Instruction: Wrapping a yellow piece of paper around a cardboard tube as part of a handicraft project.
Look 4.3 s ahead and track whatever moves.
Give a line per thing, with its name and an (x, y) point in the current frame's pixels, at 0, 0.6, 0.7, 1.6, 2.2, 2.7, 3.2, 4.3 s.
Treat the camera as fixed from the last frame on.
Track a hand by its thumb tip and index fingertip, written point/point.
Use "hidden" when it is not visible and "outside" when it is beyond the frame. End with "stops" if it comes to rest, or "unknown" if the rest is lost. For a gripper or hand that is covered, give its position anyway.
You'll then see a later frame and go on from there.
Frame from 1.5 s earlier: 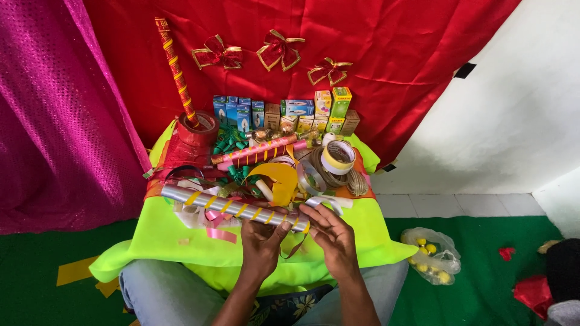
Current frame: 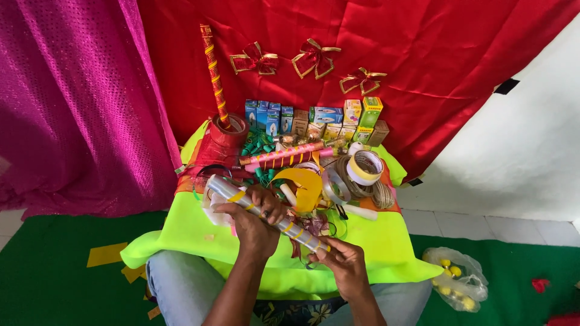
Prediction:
silver tube with yellow spiral strip: (269, 215) (276, 202) (275, 204) (269, 210) (254, 211) (254, 214) (259, 217) (258, 219)
left hand: (215, 205)/(259, 204) (294, 211)/(299, 201) (309, 217)/(309, 213) (315, 233)/(303, 212) (307, 227)/(293, 209) (308, 226)/(297, 212) (310, 229)/(297, 215) (309, 240)/(297, 222)
right hand: (317, 251)/(315, 234) (323, 242)/(329, 227) (324, 241)/(328, 225) (321, 250)/(325, 228) (320, 245)/(314, 246) (318, 249)/(313, 249) (330, 244)/(325, 241) (320, 250)/(320, 230)

